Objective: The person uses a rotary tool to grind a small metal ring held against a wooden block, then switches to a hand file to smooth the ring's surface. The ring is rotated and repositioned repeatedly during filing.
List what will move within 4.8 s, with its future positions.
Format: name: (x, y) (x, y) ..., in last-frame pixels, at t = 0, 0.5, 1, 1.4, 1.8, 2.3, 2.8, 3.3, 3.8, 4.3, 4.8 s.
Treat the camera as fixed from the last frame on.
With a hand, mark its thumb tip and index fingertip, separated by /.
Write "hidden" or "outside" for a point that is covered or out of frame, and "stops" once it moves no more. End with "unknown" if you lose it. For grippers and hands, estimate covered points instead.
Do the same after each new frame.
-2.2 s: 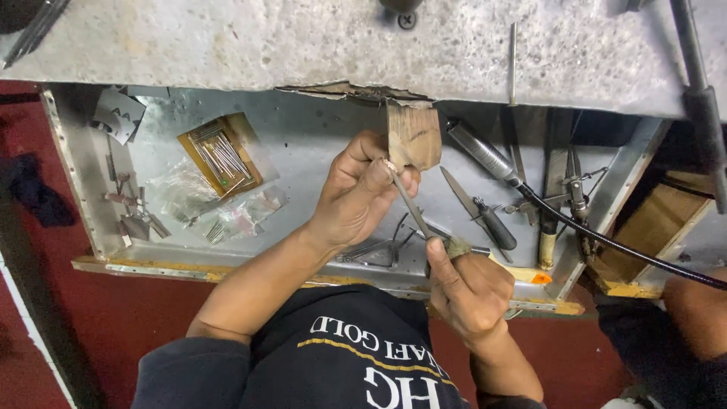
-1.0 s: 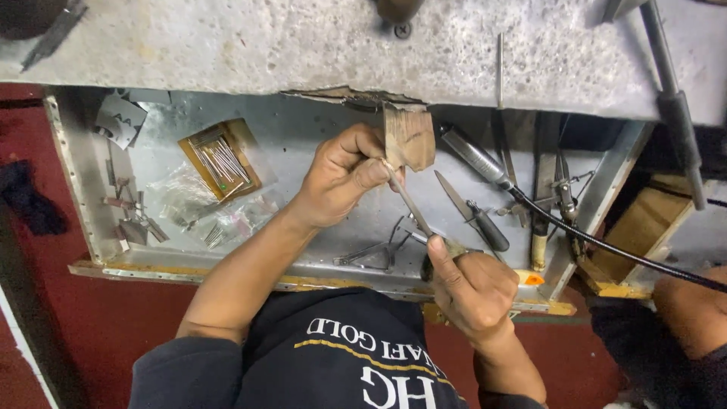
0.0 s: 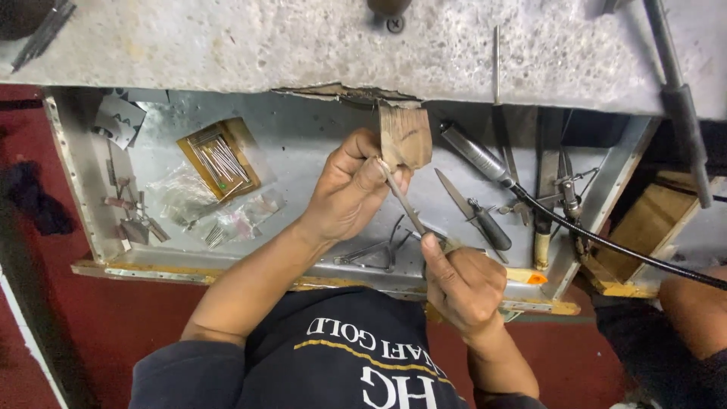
metal hand file: (408, 209) (407, 209) (419, 166) (443, 205) (413, 210) (414, 216) (412, 218) (411, 220) (409, 216) (413, 212) (409, 208)
left hand: (383, 161)/(384, 167) (383, 162)/(382, 168) (416, 276)/(411, 276) (378, 184)/(374, 179) (386, 174)/(381, 166) (383, 185)/(379, 175) (379, 183)/(381, 174) (379, 183)/(376, 171) (376, 183)/(379, 172) (380, 179)/(378, 169) (381, 179)/(377, 168)
right hand: (445, 249)/(419, 233) (442, 252)/(420, 239) (413, 248)/(445, 203) (449, 246)/(447, 230) (432, 251)/(424, 235) (437, 250)/(426, 239) (437, 255)/(424, 243) (436, 264)/(431, 257) (433, 263)/(429, 253) (427, 255)/(431, 248) (429, 263)/(435, 242)

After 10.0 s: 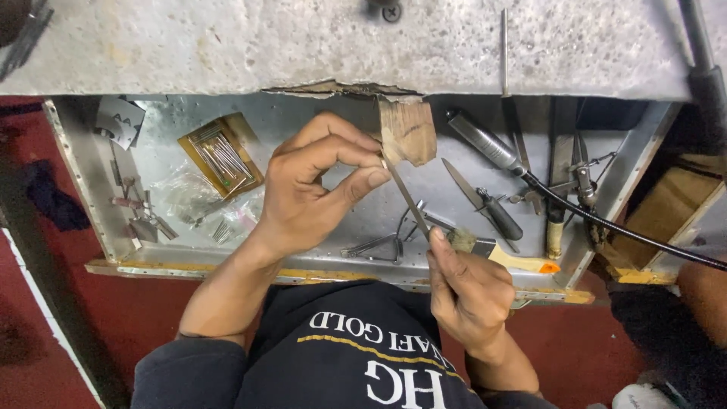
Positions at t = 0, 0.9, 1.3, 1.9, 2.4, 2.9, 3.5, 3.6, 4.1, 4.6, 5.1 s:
small gold ring: (383, 161) (382, 162) (383, 162) (382, 162) (382, 161) (382, 160) (382, 163) (383, 172) (415, 279) (439, 280) (423, 270)
metal hand file: (410, 201) (410, 204) (415, 206) (409, 199) (411, 201) (410, 200) (414, 204) (448, 200) (455, 221) (521, 243) (458, 253)
left hand: (387, 174)/(382, 163) (387, 175)/(382, 167) (383, 173)/(380, 164) (383, 174)/(381, 168) (383, 173)/(380, 166) (381, 173)/(380, 164) (382, 173)/(379, 163) (391, 191)/(380, 171) (407, 288)/(420, 286) (425, 297)/(432, 275) (418, 269)/(424, 258)
right hand: (434, 249)/(439, 235) (434, 253)/(442, 239) (438, 254)/(445, 240) (435, 248)/(439, 233) (436, 250)/(440, 234) (437, 249)/(442, 233) (441, 249)/(445, 236) (460, 250)/(471, 232) (419, 276)/(426, 256) (442, 275)/(451, 264) (414, 276)/(423, 259)

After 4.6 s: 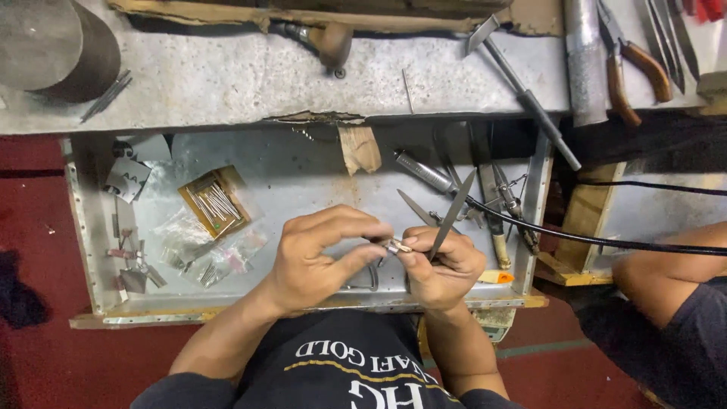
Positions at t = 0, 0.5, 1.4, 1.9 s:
small gold ring: (396, 245) (385, 242) (348, 179) (351, 178)
metal hand file: (451, 216) (409, 230) (388, 222) (385, 218)
left hand: (385, 247)/(387, 229) (380, 237)/(382, 227) (350, 186)/(348, 180) (353, 183)/(352, 178)
right hand: (401, 249)/(407, 243) (380, 252)/(385, 241) (419, 254)/(414, 242) (417, 250)/(413, 238)

